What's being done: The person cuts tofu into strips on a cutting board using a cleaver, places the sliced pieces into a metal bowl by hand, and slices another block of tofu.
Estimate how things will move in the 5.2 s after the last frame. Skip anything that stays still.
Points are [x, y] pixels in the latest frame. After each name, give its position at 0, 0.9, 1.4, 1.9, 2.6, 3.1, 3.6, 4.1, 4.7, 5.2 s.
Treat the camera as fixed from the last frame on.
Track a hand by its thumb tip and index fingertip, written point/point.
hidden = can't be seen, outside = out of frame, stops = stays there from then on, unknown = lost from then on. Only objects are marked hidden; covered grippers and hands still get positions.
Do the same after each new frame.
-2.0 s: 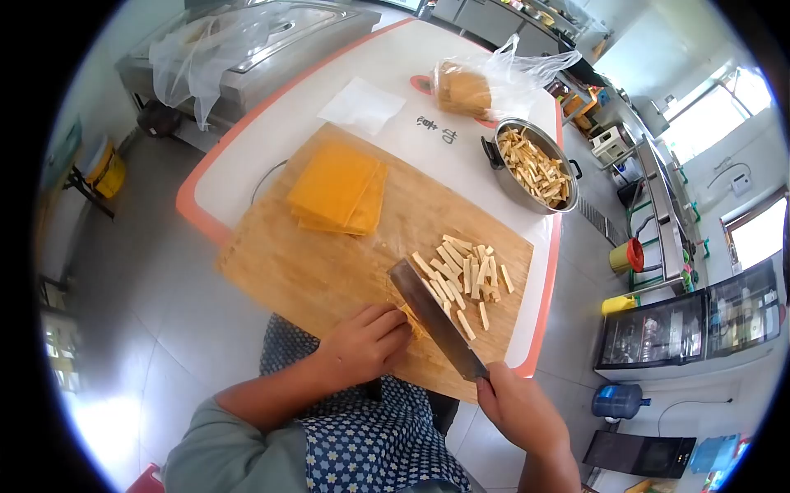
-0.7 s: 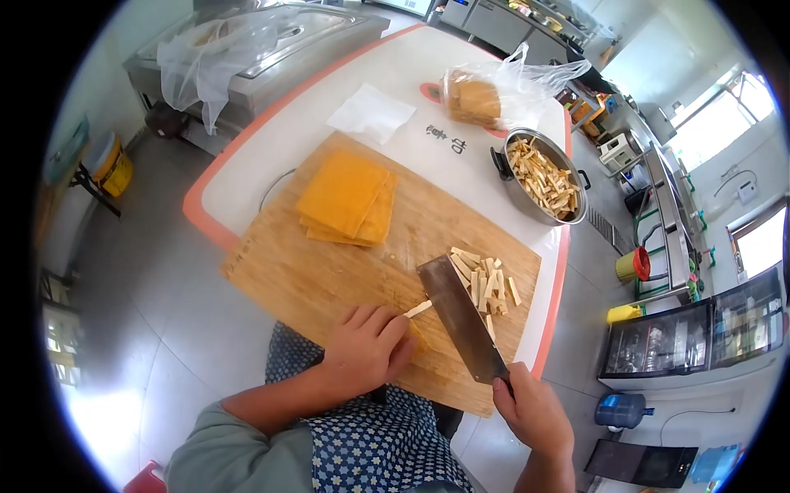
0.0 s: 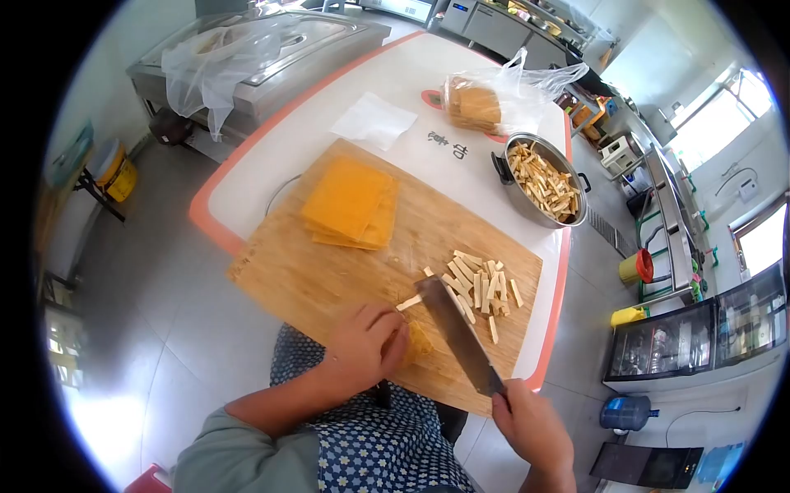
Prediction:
steel cleaver with wooden handle: [462, 338] [489, 328] [465, 332] [440, 355] [432, 297] [436, 329] [440, 298] [435, 336] [433, 338] [438, 301]
small orange tofu slab: [416, 340] [476, 366] [414, 345] [417, 342] [424, 339] [413, 344] [413, 338] [417, 345] [414, 348] [411, 339]
left hand: [404, 338]/[404, 324] outside [392, 348]/[413, 336] [398, 362]/[416, 342] [390, 357]/[411, 338] [396, 364]/[412, 340] [392, 360]/[409, 342] [394, 364]/[414, 340] [394, 362]/[411, 345] [391, 366]/[406, 346]
right hand: [490, 401]/[503, 398] [506, 391]/[521, 392] [495, 399]/[505, 395] [469, 409]/[481, 404] [466, 354]/[478, 355] [473, 390]/[489, 387] [471, 356]/[487, 357] [471, 393]/[485, 389] [472, 396]/[486, 394] [472, 363]/[486, 360]

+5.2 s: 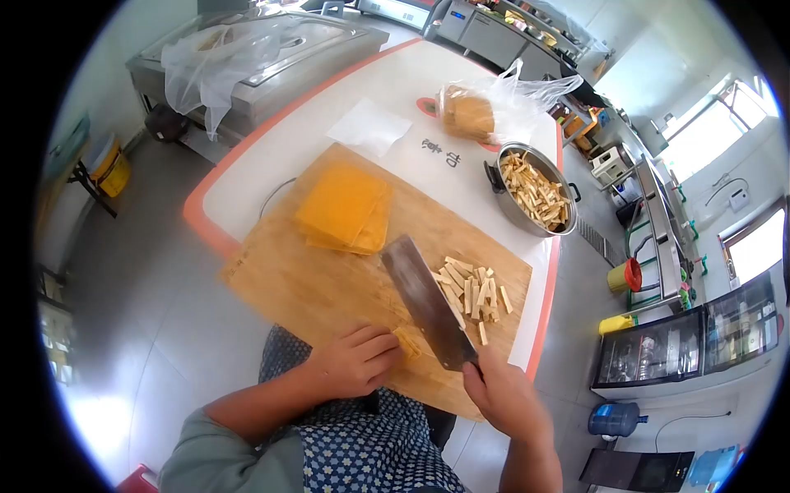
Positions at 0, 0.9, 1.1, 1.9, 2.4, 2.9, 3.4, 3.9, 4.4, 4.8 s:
steel cleaver with wooden handle: [431, 307] [426, 296] [425, 315] [428, 311] [403, 338] [410, 341] [426, 308] [445, 313] [429, 352] [434, 311]
left hand: [383, 371]/[399, 350] [382, 364]/[400, 350] [384, 366]/[402, 350] [382, 368]/[397, 355] [382, 372]/[402, 353] [380, 368]/[397, 351] [389, 374]/[399, 357] [412, 368]/[417, 349] [408, 366]/[418, 346] [405, 368]/[411, 351]
right hand: [464, 367]/[477, 365] [457, 354]/[470, 352] [462, 381]/[477, 378] [464, 376]/[476, 376] [438, 388]/[450, 387] [448, 402]/[461, 398] [457, 361]/[470, 357] [476, 377]/[491, 377] [466, 402]/[476, 400] [467, 372]/[480, 374]

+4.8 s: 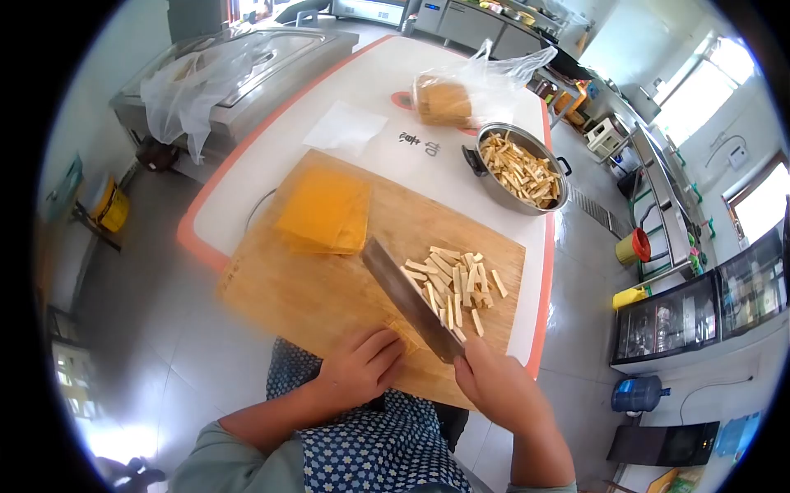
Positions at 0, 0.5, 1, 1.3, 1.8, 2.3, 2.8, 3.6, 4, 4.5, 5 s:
steel cleaver with wooden handle: [415, 303] [386, 303] [409, 332] [391, 291] [401, 330] [396, 320] [377, 294] [380, 295] [393, 320] [391, 327] [390, 291]
left hand: [397, 363]/[400, 346] [398, 364]/[403, 346] [396, 361]/[398, 345] [395, 360]/[397, 343] [394, 360]/[398, 346] [391, 359]/[394, 349] [386, 366]/[393, 349] [384, 365]/[391, 348] [386, 361]/[388, 349] stops
right hand: [455, 363]/[470, 364] [433, 354]/[444, 352] [450, 383]/[465, 382] [433, 348]/[449, 349] [445, 378]/[459, 377] [445, 376]/[462, 375] [425, 352]/[438, 352] [426, 353]/[439, 355] [441, 374]/[454, 372] [441, 379]/[452, 374] [433, 349]/[447, 346]

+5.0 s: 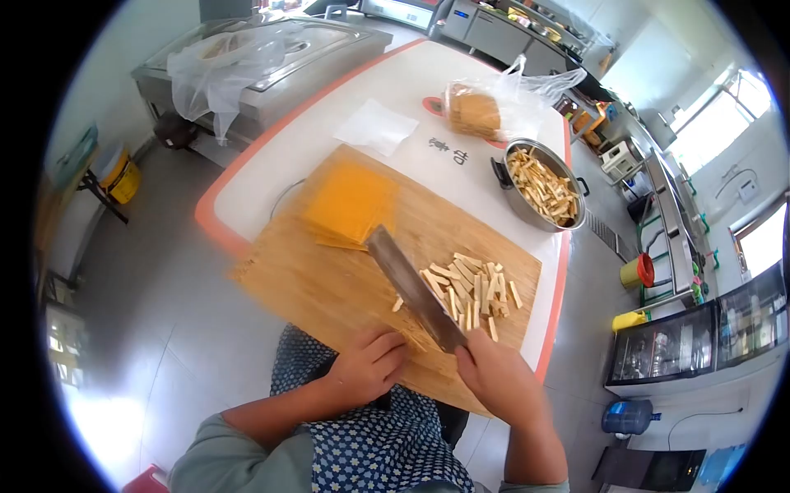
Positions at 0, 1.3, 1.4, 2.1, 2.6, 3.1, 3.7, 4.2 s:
steel cleaver with wooden handle: [418, 292] [415, 339] [394, 315] [390, 316] [414, 328] [413, 329] [421, 322] [424, 327]
right hand: [456, 352]/[469, 350] [454, 388]/[468, 387] [437, 369]/[451, 368] [431, 366]/[447, 366] [459, 382]/[474, 381] [461, 377]/[476, 375] [468, 372]/[482, 371] [470, 372]/[485, 368]

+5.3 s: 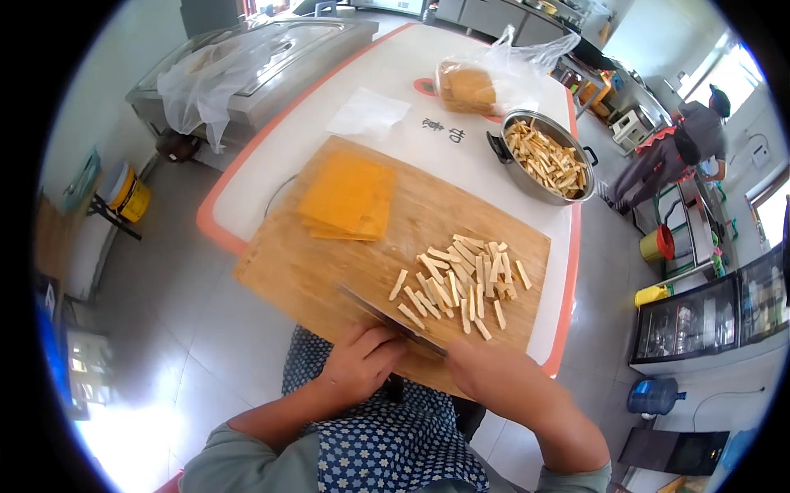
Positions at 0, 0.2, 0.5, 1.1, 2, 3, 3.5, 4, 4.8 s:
steel cleaver with wooden handle: [395, 323] [404, 295] [401, 330] [380, 297] [387, 280] [482, 310] [424, 288] [526, 283] [546, 290]
pile of pale tofu strips: [465, 280] [465, 280] [465, 280] [465, 280] [465, 280] [498, 296] [535, 329] [535, 329] [486, 281]
left hand: [393, 358]/[403, 346] [392, 356]/[399, 342] [392, 359]/[399, 342] [390, 359]/[394, 343] [388, 359]/[390, 348] [393, 353]/[401, 346] [478, 338]/[477, 331] [423, 229]/[425, 190] [490, 278]/[454, 227]
right hand: [450, 363]/[462, 358] [454, 349]/[467, 348] [454, 383]/[469, 379] [433, 352]/[449, 349] [436, 337]/[452, 333] [497, 355]/[499, 321] [469, 372]/[468, 350] [536, 355]/[543, 338] [565, 323]/[559, 327]

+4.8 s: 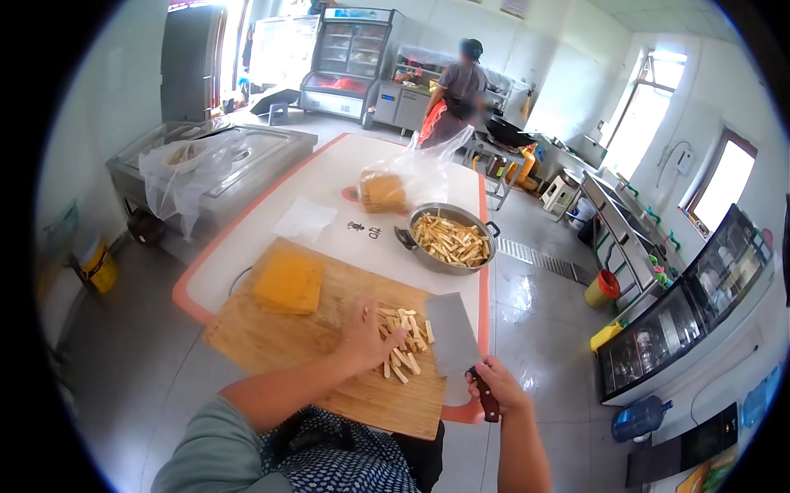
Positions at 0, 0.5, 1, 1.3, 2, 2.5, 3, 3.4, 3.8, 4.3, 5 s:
steel cleaver with wooden handle: [454, 340] [401, 346] [410, 329] [457, 265] [490, 237] [492, 240] [473, 336] [485, 343] [497, 352] [502, 348] [502, 343]
pile of pale tofu strips: [397, 338] [390, 330] [403, 311] [448, 242] stops
small bunch of a few tofu strips: hidden hidden hidden [364, 353] [364, 353] [364, 353] [364, 353] [362, 362] [390, 336] [414, 333] [433, 244]
left hand: [401, 336]/[370, 301] [417, 334]/[405, 309] [430, 320]/[419, 296] [470, 257]/[460, 236] [455, 229]/[450, 211] [451, 233]/[461, 223] [351, 323]/[357, 321] [356, 365]/[364, 356] [386, 344]/[395, 338] [406, 330]/[412, 326] [437, 251]/[435, 245]
right hand: [477, 364]/[474, 368] [413, 369]/[411, 373] [420, 355]/[416, 360] [459, 289]/[456, 294] [490, 248]/[492, 253] [490, 256]/[492, 261] [480, 369]/[478, 375] [492, 374]/[487, 380] [499, 385]/[495, 389] [505, 386]/[502, 389] [507, 379]/[503, 380]

